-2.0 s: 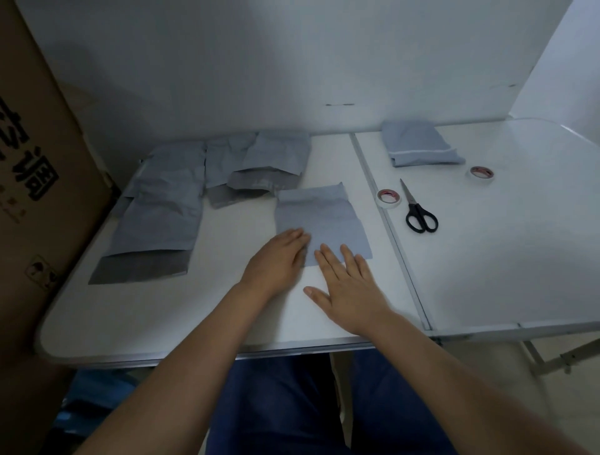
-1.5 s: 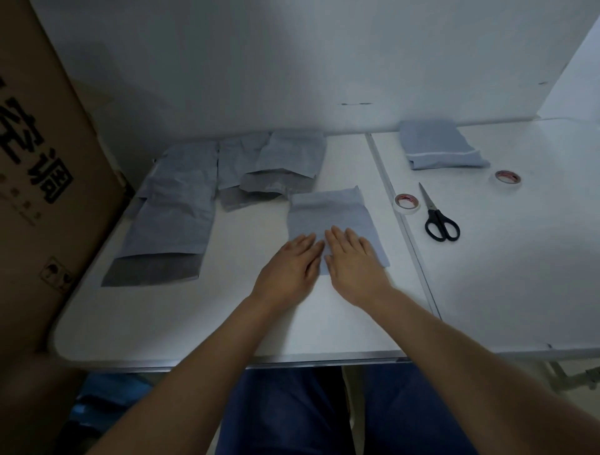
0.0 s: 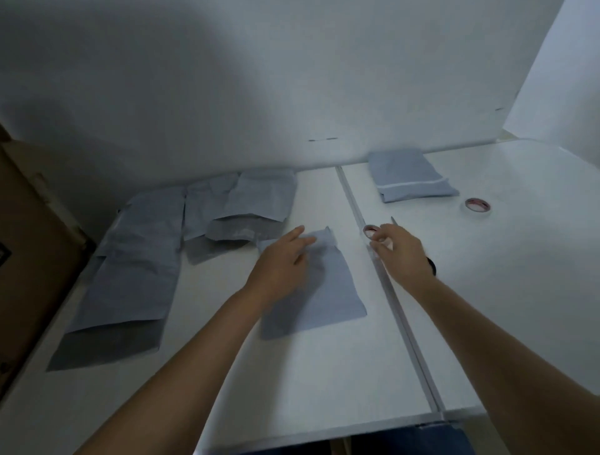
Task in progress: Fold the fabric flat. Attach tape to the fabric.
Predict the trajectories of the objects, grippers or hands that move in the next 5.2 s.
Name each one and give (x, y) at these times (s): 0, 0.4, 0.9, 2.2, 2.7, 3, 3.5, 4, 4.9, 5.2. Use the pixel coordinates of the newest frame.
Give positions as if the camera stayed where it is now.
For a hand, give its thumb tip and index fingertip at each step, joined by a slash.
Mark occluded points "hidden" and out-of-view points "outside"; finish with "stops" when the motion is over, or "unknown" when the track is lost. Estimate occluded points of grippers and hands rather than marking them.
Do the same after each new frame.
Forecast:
white tape roll with red core: (373, 233) (318, 248) (293, 256) (280, 252) (278, 236) (282, 242) (291, 261) (290, 270) (284, 266) (283, 271)
left hand: (302, 253)/(314, 236) (298, 247)/(309, 236) (285, 247)/(285, 249) (269, 253)/(269, 256) (269, 239)/(268, 245) (265, 246)/(264, 251) (265, 268)/(269, 274) (263, 275)/(264, 281) (256, 274)/(256, 279) (253, 277)/(252, 283)
right hand: (374, 244)/(373, 244) (328, 255)/(323, 254) (300, 258)/(300, 259) (282, 249)/(277, 243) (284, 216)/(277, 225) (279, 226)/(285, 227) (295, 241)/(299, 262) (288, 262)/(292, 267) (275, 260)/(293, 272) (273, 267)/(294, 276)

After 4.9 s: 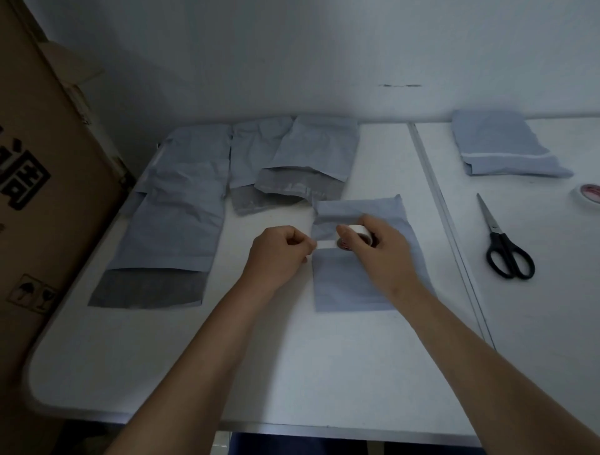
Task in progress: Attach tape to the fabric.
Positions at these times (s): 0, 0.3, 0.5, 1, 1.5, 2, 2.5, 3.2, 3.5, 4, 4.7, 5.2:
white tape roll with red core: (355, 236) (354, 242) (355, 243) (354, 247) (355, 248) (355, 250) (356, 250) (347, 245) (343, 245) (348, 246) (345, 243) (352, 245)
left hand: (313, 239)/(312, 244) (309, 242)/(307, 249) (310, 242)/(308, 251) (307, 246)/(304, 256) (308, 247)/(304, 256) (313, 247)/(304, 252) (305, 250)/(298, 253) (320, 263)/(328, 256) (317, 264)/(325, 260) (315, 269)/(320, 266) stops
right hand: (340, 226)/(358, 244) (337, 234)/(358, 249) (340, 236)/(357, 244) (336, 242)/(349, 246) (336, 243)/(350, 248) (335, 245)/(349, 250) (337, 244)/(346, 251) (330, 237)/(345, 250) (330, 235)/(343, 241) (333, 236)/(350, 242) (332, 228)/(344, 239) (337, 230)/(346, 232)

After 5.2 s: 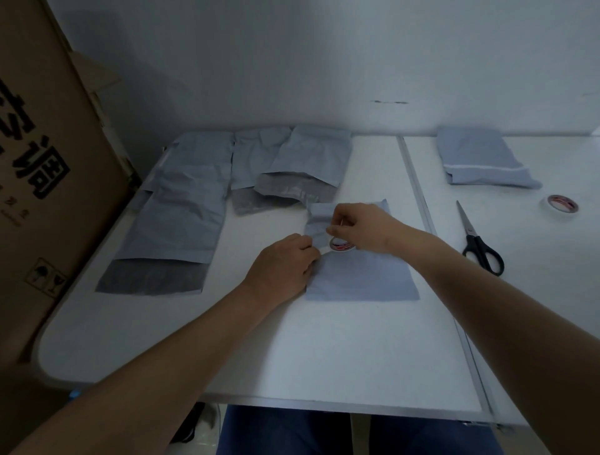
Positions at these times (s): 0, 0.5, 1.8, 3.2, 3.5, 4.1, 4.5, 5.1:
white tape roll with red core: (341, 241) (349, 242) (352, 237) (368, 240) (371, 241) (375, 237) (374, 236) (374, 242)
left hand: (307, 266)/(311, 263) (306, 265)/(311, 262) (324, 254)/(319, 256) (325, 261)/(326, 252) (324, 261)/(326, 251) (316, 272)/(333, 252) (333, 254)/(332, 254) (339, 259)/(340, 252)
right hand: (328, 227)/(336, 230) (336, 232)/(345, 234) (333, 238)/(350, 245) (354, 231)/(370, 235) (358, 235)/(374, 236) (358, 237)/(370, 236) (357, 231)/(366, 235) (363, 227)/(385, 237)

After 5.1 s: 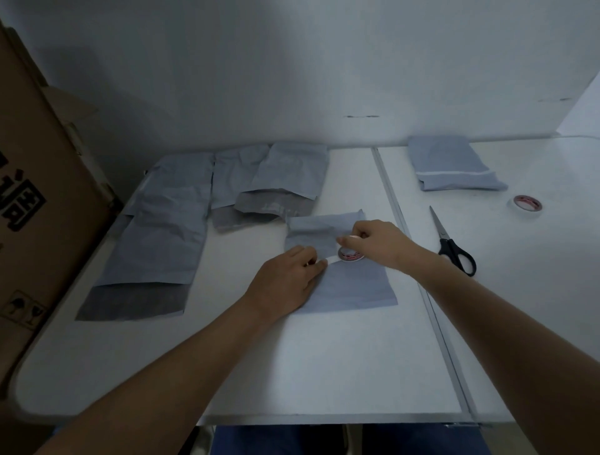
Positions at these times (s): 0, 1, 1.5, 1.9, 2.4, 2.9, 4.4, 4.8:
white tape roll with red core: (351, 251) (369, 247) (365, 253) (365, 253) (367, 250) (379, 252) (388, 252) (394, 252)
left hand: (318, 271)/(320, 264) (311, 274)/(321, 262) (312, 276)/(328, 260) (335, 263)/(333, 261) (336, 267)/(335, 261) (336, 265)/(335, 261) (332, 274)/(342, 261) (329, 278)/(339, 262)
right hand: (339, 237)/(360, 246) (354, 247)/(369, 244) (356, 234)/(368, 252) (353, 236)/(369, 247) (353, 236)/(370, 242) (367, 242)/(384, 246) (378, 233)/(390, 241) (385, 236)/(397, 242)

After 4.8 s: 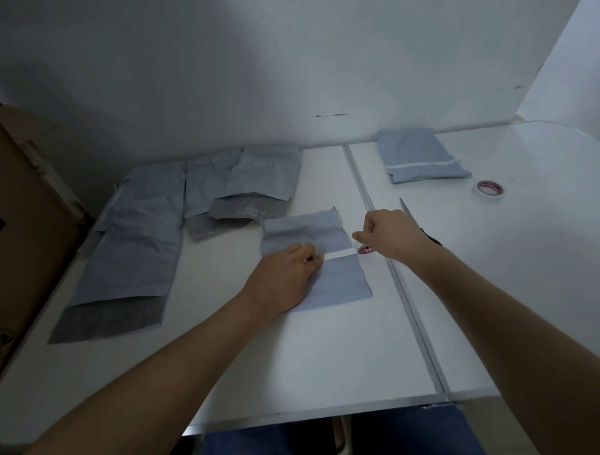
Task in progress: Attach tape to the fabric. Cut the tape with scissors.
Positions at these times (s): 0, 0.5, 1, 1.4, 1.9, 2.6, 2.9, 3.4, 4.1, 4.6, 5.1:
black-handled scissors: (421, 232) (421, 232) (421, 232) (421, 232) (421, 232) (420, 236) (420, 238) (419, 242) (388, 269) (392, 285) (392, 283)
left hand: (306, 276)/(315, 260) (315, 273)/(333, 253) (327, 274)/(340, 256) (331, 273)/(347, 252) (329, 274)/(346, 253) (334, 265)/(354, 245) (329, 266)/(352, 247) (331, 265)/(353, 245) (328, 266)/(350, 247) (327, 269)/(347, 249) (330, 268)/(351, 245)
right hand: (356, 231)/(368, 236) (351, 233)/(365, 234) (359, 225)/(369, 244) (353, 232)/(370, 239) (356, 228)/(372, 240) (423, 243)/(433, 238) (424, 244)/(439, 235) (426, 246)/(441, 244) (380, 273)/(377, 288) (377, 290)/(384, 304) (380, 288)/(399, 308)

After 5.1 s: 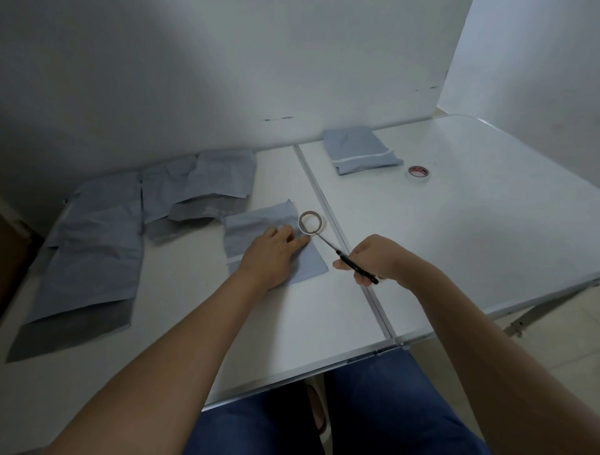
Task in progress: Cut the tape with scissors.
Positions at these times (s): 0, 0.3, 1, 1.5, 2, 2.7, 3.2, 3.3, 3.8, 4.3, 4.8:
white tape roll with red core: (311, 222) (314, 223) (319, 224) (324, 223) (326, 225) (316, 217) stops
black-handled scissors: (343, 256) (359, 217) (326, 202) (332, 198) (346, 205) (349, 257) (341, 254) (341, 254) (341, 256) (359, 228) (349, 226)
right hand: (333, 261)/(351, 276) (346, 228)/(357, 229) (328, 220)/(332, 210) (333, 216)/(336, 205) (338, 225)/(348, 216) (335, 265)/(347, 279) (326, 262)/(335, 271) (326, 263)/(336, 271) (328, 264)/(338, 273) (362, 232)/(373, 239) (358, 235)/(364, 231)

